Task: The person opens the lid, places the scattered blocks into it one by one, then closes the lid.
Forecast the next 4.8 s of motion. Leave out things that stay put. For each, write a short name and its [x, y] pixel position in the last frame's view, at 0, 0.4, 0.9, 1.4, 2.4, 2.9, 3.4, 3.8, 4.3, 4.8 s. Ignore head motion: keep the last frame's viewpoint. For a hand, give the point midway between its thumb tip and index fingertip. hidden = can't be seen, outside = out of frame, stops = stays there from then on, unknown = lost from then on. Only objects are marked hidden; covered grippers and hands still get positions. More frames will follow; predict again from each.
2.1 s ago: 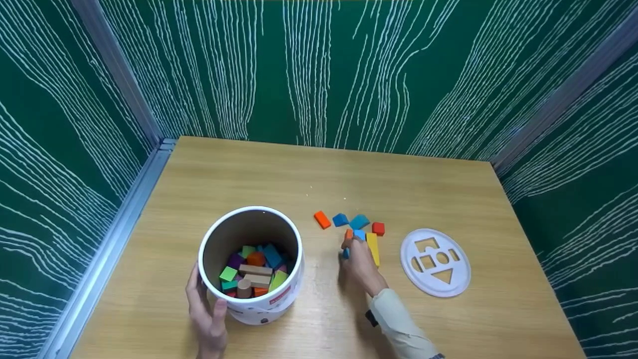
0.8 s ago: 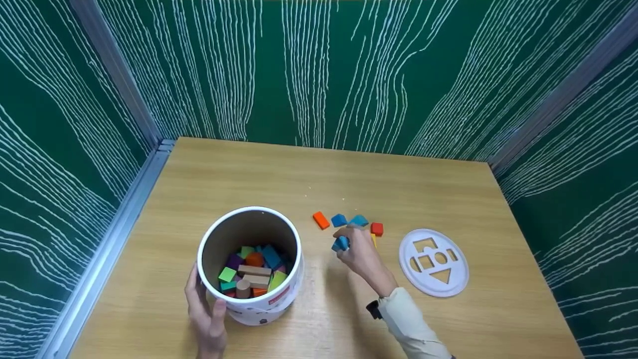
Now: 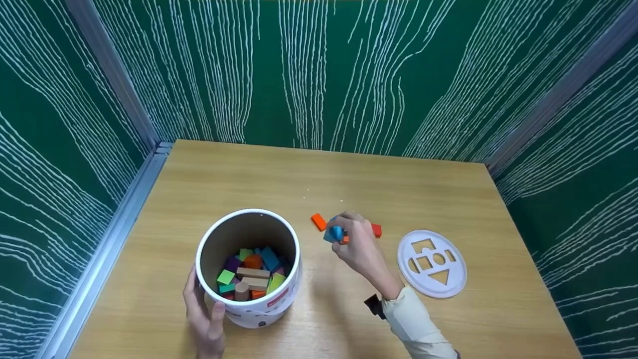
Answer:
teal-blue notched block: [333, 234] [322, 232] [299, 236] [284, 244] [268, 254] [257, 293] stops
right hand: [342, 234] [329, 232] [307, 236] [293, 244] [277, 256] [272, 260] [277, 256] [291, 246] [311, 237] [330, 234]

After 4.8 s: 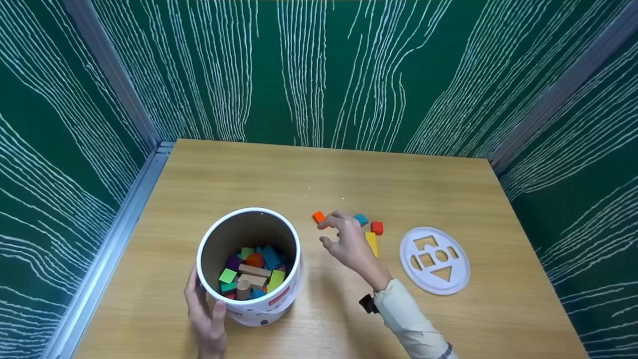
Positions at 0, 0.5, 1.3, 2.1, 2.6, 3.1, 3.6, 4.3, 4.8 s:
small orange block: [346, 236] [346, 236] [346, 236] [344, 237] [344, 242] [340, 248] [343, 241] [345, 228] [339, 223]
right hand: [331, 232] [341, 231] [350, 232] [353, 238] [354, 241] [352, 246] [354, 239] [355, 229] [350, 221]

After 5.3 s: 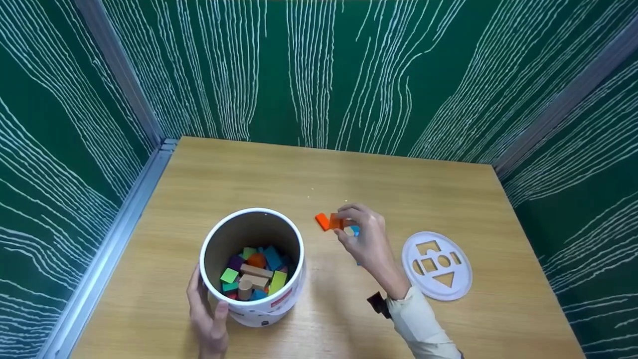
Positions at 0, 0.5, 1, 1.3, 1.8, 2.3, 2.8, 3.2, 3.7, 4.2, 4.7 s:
small orange block: [336, 221] [327, 226] [306, 237] [294, 242] [289, 246] [288, 251] [287, 256] stops
right hand: [346, 223] [338, 227] [316, 239] [305, 242] [297, 247] [289, 250] [295, 249] [311, 244] [327, 242] [340, 242] [353, 247]

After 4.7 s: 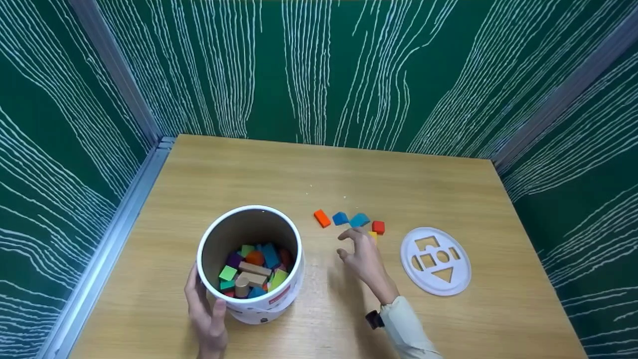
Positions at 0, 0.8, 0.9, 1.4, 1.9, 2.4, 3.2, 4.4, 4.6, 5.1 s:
long blue rectangular block: hidden [359, 241] [359, 241] [360, 243] [355, 247] [355, 254] [354, 253] [358, 249] [357, 244] [351, 237]
right hand: [352, 243] [359, 254] [359, 256] [362, 259] [356, 265] [363, 262] [367, 262] [372, 242] [371, 238] [367, 232]

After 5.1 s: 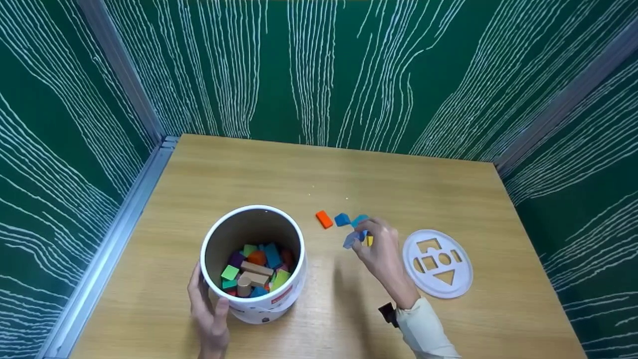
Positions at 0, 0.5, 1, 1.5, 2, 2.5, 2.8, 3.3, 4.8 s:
long blue rectangular block: [354, 238] [346, 226] [328, 225] [308, 231] [289, 239] [282, 248] [277, 248] [250, 260] [250, 260]
right hand: [370, 234] [362, 223] [345, 228] [323, 235] [302, 241] [291, 247] [284, 248] [287, 249] [356, 234]

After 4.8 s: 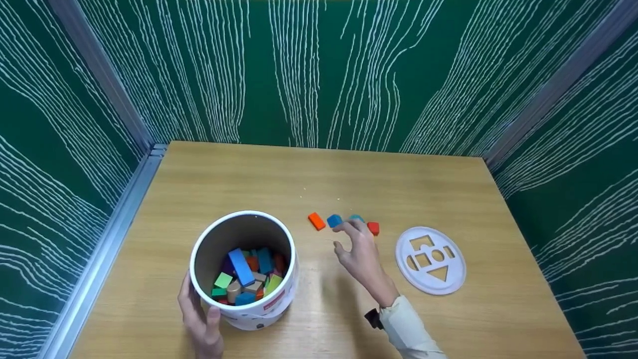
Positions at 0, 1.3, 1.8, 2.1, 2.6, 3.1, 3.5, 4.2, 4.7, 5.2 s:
long yellow rectangular block: hidden [366, 248] [363, 250] [362, 251] [360, 251] [360, 252] [358, 250] [358, 245] [353, 237] [347, 228]
right hand: [347, 235] [377, 255] [380, 257] [381, 257] [380, 252] [380, 249] [379, 247] [377, 241] [371, 234] [365, 227]

